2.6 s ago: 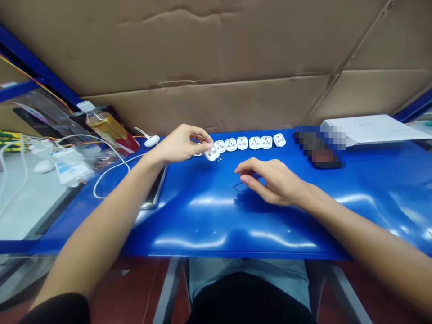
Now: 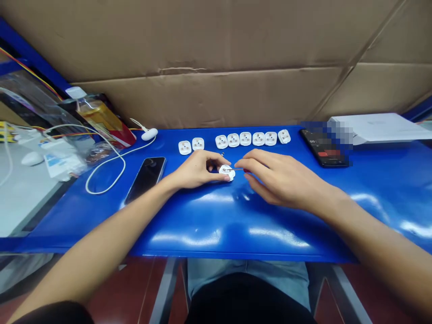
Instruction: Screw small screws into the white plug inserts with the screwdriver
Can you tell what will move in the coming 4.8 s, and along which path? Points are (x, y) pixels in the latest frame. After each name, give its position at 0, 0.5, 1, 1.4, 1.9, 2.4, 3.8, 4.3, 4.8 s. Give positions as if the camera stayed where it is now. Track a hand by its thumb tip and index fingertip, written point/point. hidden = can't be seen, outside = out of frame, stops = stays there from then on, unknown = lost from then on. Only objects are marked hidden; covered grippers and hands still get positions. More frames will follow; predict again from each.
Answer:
red-handled screwdriver: (244, 169) (254, 168) (252, 168) stops
right hand: (246, 176)/(237, 168) (258, 172)/(247, 168) (255, 171)/(251, 169) (256, 171)/(247, 165) (256, 170)/(249, 163) (253, 168)/(250, 164) (253, 173)/(246, 168) (253, 172)/(248, 172) (257, 170)/(249, 172)

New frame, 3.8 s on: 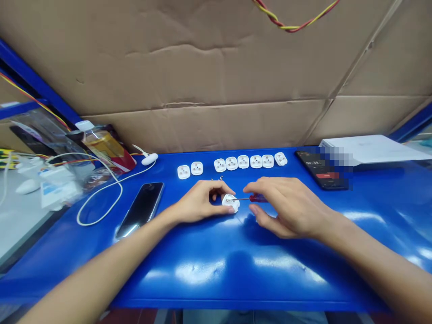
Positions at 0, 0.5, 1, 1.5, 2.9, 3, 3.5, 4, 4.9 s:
red-handled screwdriver: (251, 198) (251, 199) (249, 198) (252, 196) (259, 193) (260, 199) (256, 194) (252, 191) (251, 192)
left hand: (238, 213)/(235, 199) (238, 213)/(235, 199) (238, 213)/(236, 199) (237, 213)/(237, 198) (233, 198)/(235, 182) (237, 221)/(244, 187) (235, 215)/(239, 194) (233, 210)/(237, 192) (232, 210)/(238, 193)
right hand: (253, 203)/(246, 196) (253, 201)/(248, 201) (257, 198)/(249, 201) (260, 197)/(251, 201) (265, 190)/(255, 192) (266, 194)/(255, 196) (258, 192)/(248, 187) (249, 195)/(238, 186) (256, 194)/(247, 189)

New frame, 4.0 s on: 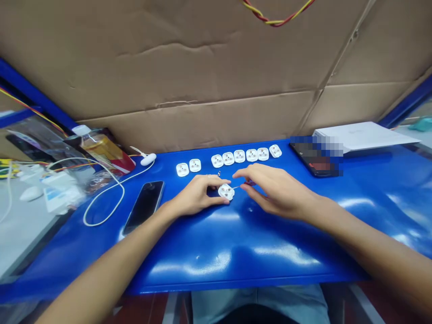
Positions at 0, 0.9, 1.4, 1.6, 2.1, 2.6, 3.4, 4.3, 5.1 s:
right hand: (245, 187)/(235, 179) (251, 186)/(243, 182) (247, 183)/(245, 179) (250, 185)/(241, 182) (254, 184)/(244, 181) (253, 186)/(245, 182) (254, 189)/(244, 185) (248, 188)/(242, 182) (250, 189)/(241, 181)

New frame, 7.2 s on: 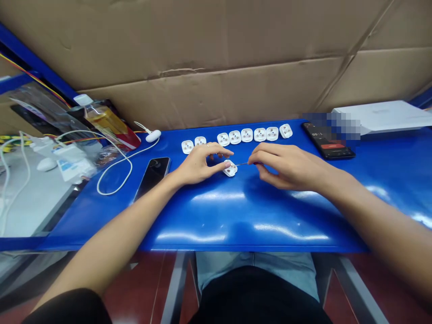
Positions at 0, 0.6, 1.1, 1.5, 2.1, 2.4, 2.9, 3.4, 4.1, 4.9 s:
left hand: (232, 164)/(235, 155) (233, 165)/(236, 160) (221, 155)/(223, 151) (213, 146)/(215, 146) (218, 157)/(220, 158) (217, 156)/(216, 158) (221, 155)/(223, 156) (232, 177)/(232, 165) stops

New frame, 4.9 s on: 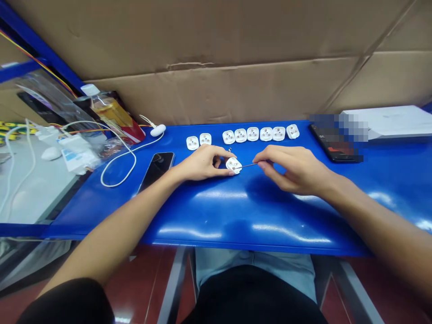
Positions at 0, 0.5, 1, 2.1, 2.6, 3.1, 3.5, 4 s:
right hand: (261, 167)/(255, 167) (256, 168)/(253, 162) (254, 172)/(251, 164) (262, 167)/(253, 164) (266, 172)/(253, 163) (257, 169)/(256, 162) stops

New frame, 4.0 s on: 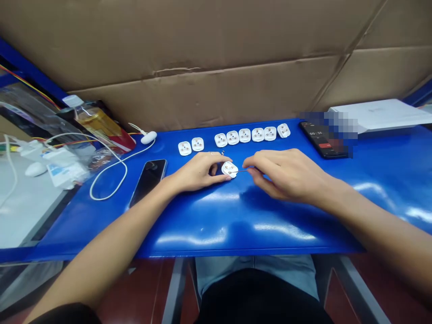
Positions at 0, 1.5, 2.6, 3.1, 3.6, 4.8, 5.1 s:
white plug insert: (229, 170) (229, 170) (229, 171) (229, 170) (229, 171) (226, 166) (221, 159)
red-handled screwdriver: (248, 168) (250, 166) (253, 165) (255, 167) (253, 160) stops
left hand: (233, 179)/(234, 166) (233, 180)/(234, 167) (231, 180)/(234, 164) (232, 177)/(238, 159) (232, 165)/(231, 166) (228, 175)/(227, 160) (223, 168)/(228, 153)
right hand: (252, 172)/(246, 170) (255, 170)/(244, 166) (262, 168)/(253, 174) (264, 171)/(255, 177) (265, 168)/(253, 173) stops

